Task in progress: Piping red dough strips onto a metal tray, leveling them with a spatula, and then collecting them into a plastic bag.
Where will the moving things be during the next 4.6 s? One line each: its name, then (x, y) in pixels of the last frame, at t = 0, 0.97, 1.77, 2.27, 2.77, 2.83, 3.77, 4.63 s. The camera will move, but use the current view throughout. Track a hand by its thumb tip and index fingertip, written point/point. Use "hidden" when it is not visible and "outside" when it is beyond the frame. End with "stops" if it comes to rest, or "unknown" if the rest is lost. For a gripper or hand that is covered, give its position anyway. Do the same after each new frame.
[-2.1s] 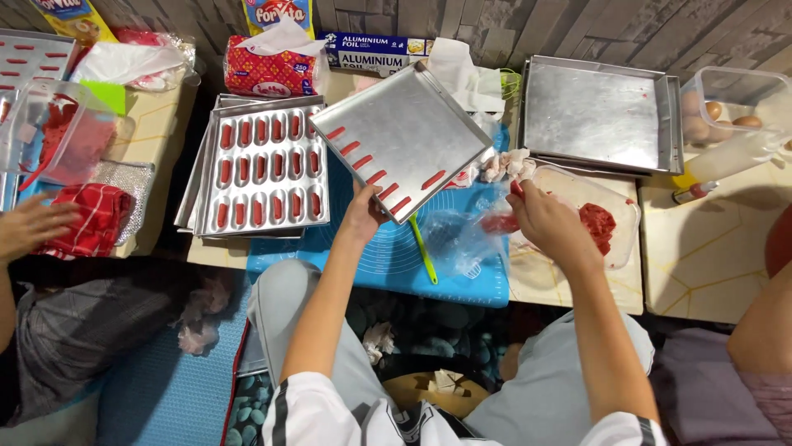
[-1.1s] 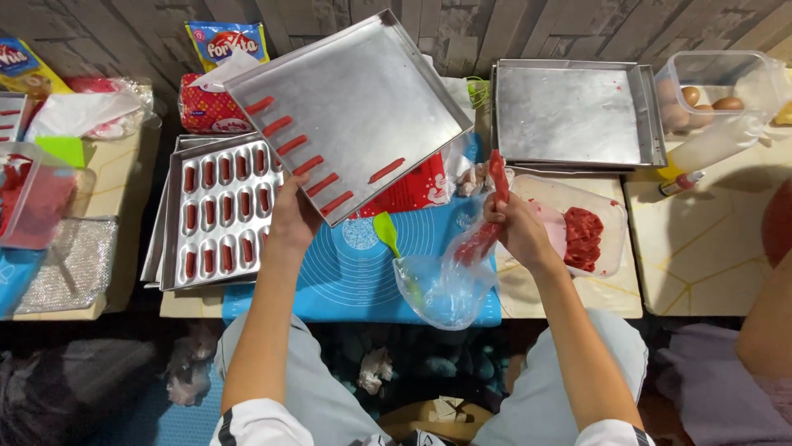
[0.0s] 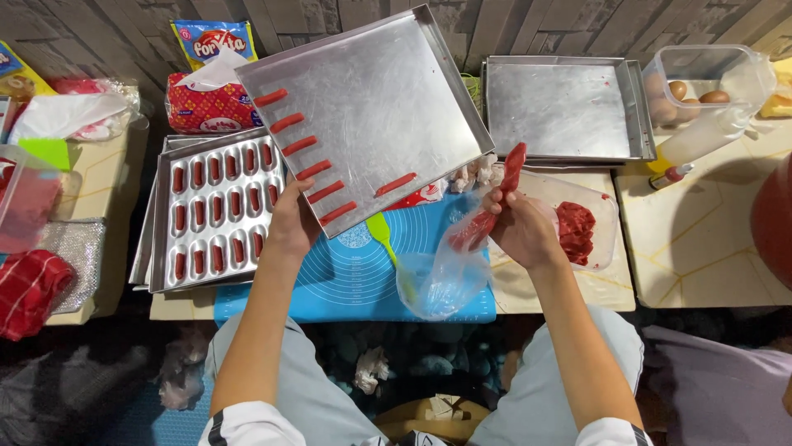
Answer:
flat metal tray with red dough strips: (364, 120) (410, 176) (392, 135) (410, 135) (427, 146) (428, 148) (429, 153) (429, 157)
plastic piping bag of red dough: (476, 227) (512, 239) (508, 234) (466, 238) (444, 264) (445, 266) (447, 271) (444, 277)
left hand: (314, 177)/(314, 158) (292, 173)/(312, 174) (354, 215)/(354, 209) (374, 226)/(373, 210) (393, 241)/(394, 229) (395, 241)/(395, 230) (397, 245)/(393, 246) (406, 246)/(404, 237)
right hand: (511, 193)/(497, 192) (518, 198)/(516, 187) (549, 181)/(532, 205) (469, 209)/(463, 212) (430, 235)/(441, 237) (430, 235)/(439, 236) (432, 231)/(434, 225) (415, 232)/(424, 227)

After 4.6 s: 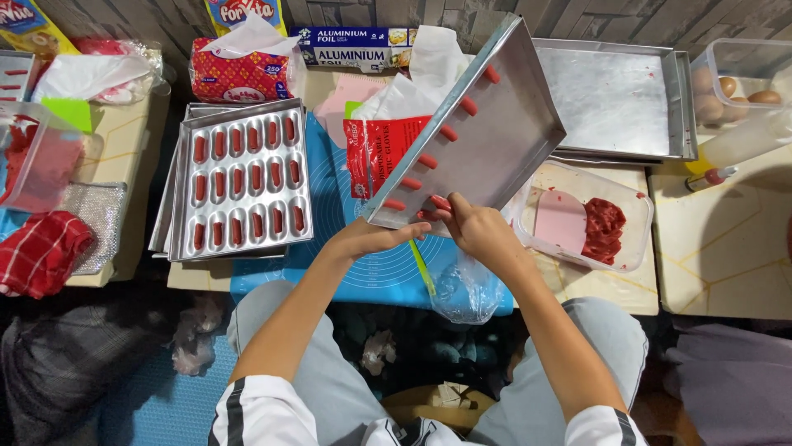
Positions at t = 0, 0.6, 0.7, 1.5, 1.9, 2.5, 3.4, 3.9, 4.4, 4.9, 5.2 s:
flat metal tray with red dough strips: (467, 134) (465, 133) (466, 133) (462, 130) (460, 131) (458, 130) (428, 117) (403, 120) (428, 146) (432, 156) (432, 155)
plastic piping bag of red dough: (468, 260) (468, 259) (468, 259) (468, 257) (468, 257) (470, 257) (475, 252) (487, 246) (486, 241) (495, 238) (485, 232)
left hand: (436, 225)/(432, 217) (430, 225)/(420, 235) (428, 225)/(421, 233) (426, 220)/(422, 221) (424, 219)/(419, 219) (418, 218)/(416, 210) (391, 184)/(395, 177) (378, 165)/(377, 156) (394, 170)/(396, 179) (390, 194)/(399, 210) (389, 203)/(398, 217)
right hand: (441, 213)/(450, 208) (443, 212)/(447, 208) (444, 211)/(447, 207) (445, 210)/(449, 209) (446, 212)/(451, 210) (451, 216)/(453, 207) (462, 202)/(473, 215) (495, 219)/(505, 209) (508, 224)/(515, 229) (504, 219)/(524, 236) (495, 206)/(504, 229)

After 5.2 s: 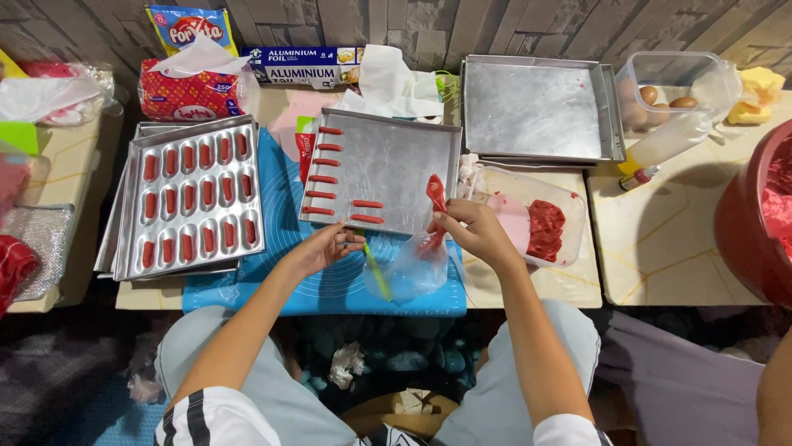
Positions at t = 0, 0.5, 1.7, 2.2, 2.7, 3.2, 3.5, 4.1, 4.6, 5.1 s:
plastic piping bag of red dough: (427, 242) (415, 236) (387, 232) (383, 236) (407, 214) (418, 192) (407, 209) (397, 156) (429, 138) (434, 163)
left hand: (342, 219)/(353, 232) (353, 218)/(358, 217) (385, 236)/(397, 230) (359, 214)/(385, 215) (373, 237)/(375, 231) (345, 212)/(358, 216) (375, 241)/(378, 205) (378, 111)/(415, 86) (408, 102)/(437, 58) (463, 68)/(481, 80)
right hand: (435, 216)/(446, 238) (441, 202)/(434, 217) (416, 205)/(398, 194) (418, 219)/(415, 210) (455, 182)/(454, 187) (494, 142)/(492, 151) (456, 137)/(455, 152) (518, 121)/(480, 136) (442, 175)/(428, 157) (437, 153)/(403, 157)

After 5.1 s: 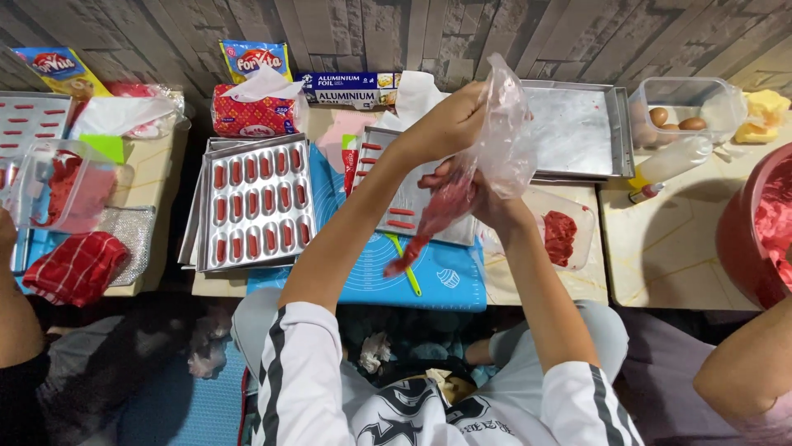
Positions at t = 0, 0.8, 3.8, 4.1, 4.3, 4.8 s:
plastic piping bag of red dough: (468, 177) (469, 181) (479, 230) (480, 234) (473, 251) (408, 302)
left hand: (495, 103)/(509, 111) (473, 109)/(487, 112) unknown
right hand: (471, 169)/(441, 171) (463, 163)/(458, 169) (477, 245)/(468, 219) (490, 284)/(485, 255) (485, 297)/(473, 285) (461, 301)/(444, 284)

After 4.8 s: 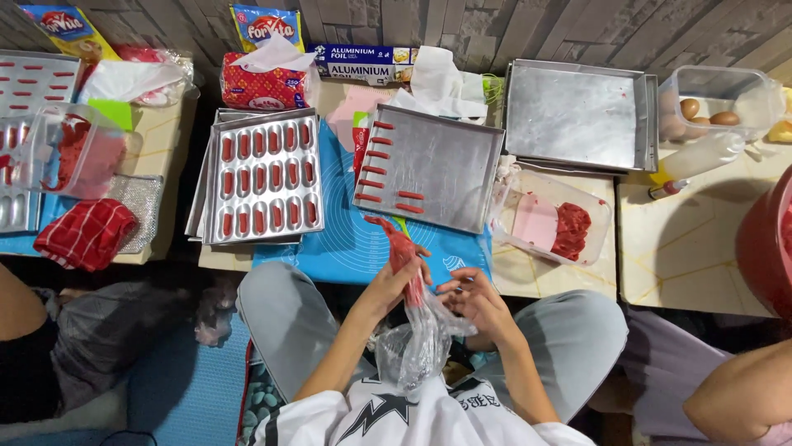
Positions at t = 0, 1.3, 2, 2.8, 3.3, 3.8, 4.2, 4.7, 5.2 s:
plastic piping bag of red dough: (412, 291) (487, 312) (469, 216) (466, 234) (439, 245) (417, 243) (408, 255) (394, 248) (381, 249)
left hand: (421, 261)/(429, 271) (369, 321)/(383, 319) (324, 314)/(343, 301) (328, 316)/(344, 302) (326, 315)/(342, 303) (341, 306)/(354, 304) (379, 200)/(391, 200) (390, 210)/(396, 195) (379, 203)/(385, 198)
right hand: (466, 294)/(450, 275) (498, 303)/(470, 309) (474, 202)/(461, 224) (490, 197)/(471, 217) (463, 211)/(435, 211) (448, 211)/(425, 226) (420, 237)/(418, 218) (399, 214)/(396, 227) (386, 212)/(388, 219)

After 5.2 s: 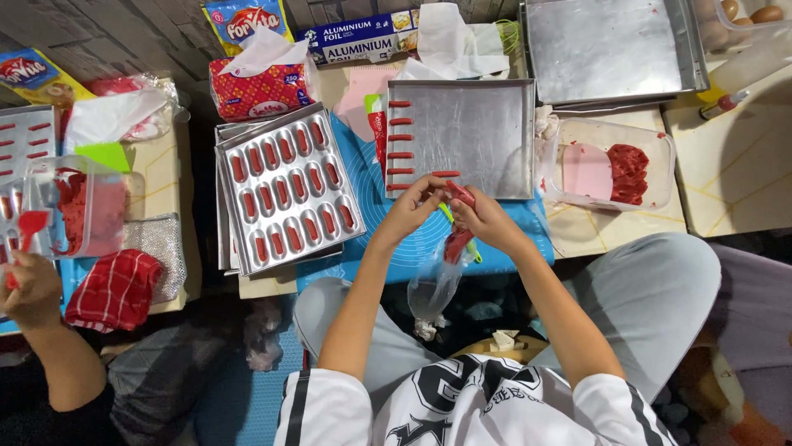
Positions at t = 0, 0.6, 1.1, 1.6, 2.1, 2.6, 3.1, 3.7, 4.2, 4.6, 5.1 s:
plastic piping bag of red dough: (454, 242) (506, 178) (498, 174) (495, 175) (495, 174) (499, 175) (501, 174) (506, 176) (516, 178) (492, 173) (491, 175)
left hand: (442, 193)/(446, 186) (427, 234)/(426, 218) (425, 231)/(424, 213) (426, 228)/(426, 210) (426, 227)/(426, 209) (426, 227)/(426, 210) (427, 226)/(426, 208) (427, 226)/(426, 208) (428, 226)/(420, 202) stops
right hand: (451, 201)/(452, 208) (450, 154)/(477, 160) (435, 151)/(464, 156) (434, 152)/(460, 155) (434, 150)/(458, 155) (440, 152)/(462, 157) (444, 152)/(465, 160) (455, 151)/(471, 162) (460, 153)/(473, 159) (465, 131)/(467, 144) (465, 131)/(471, 139)

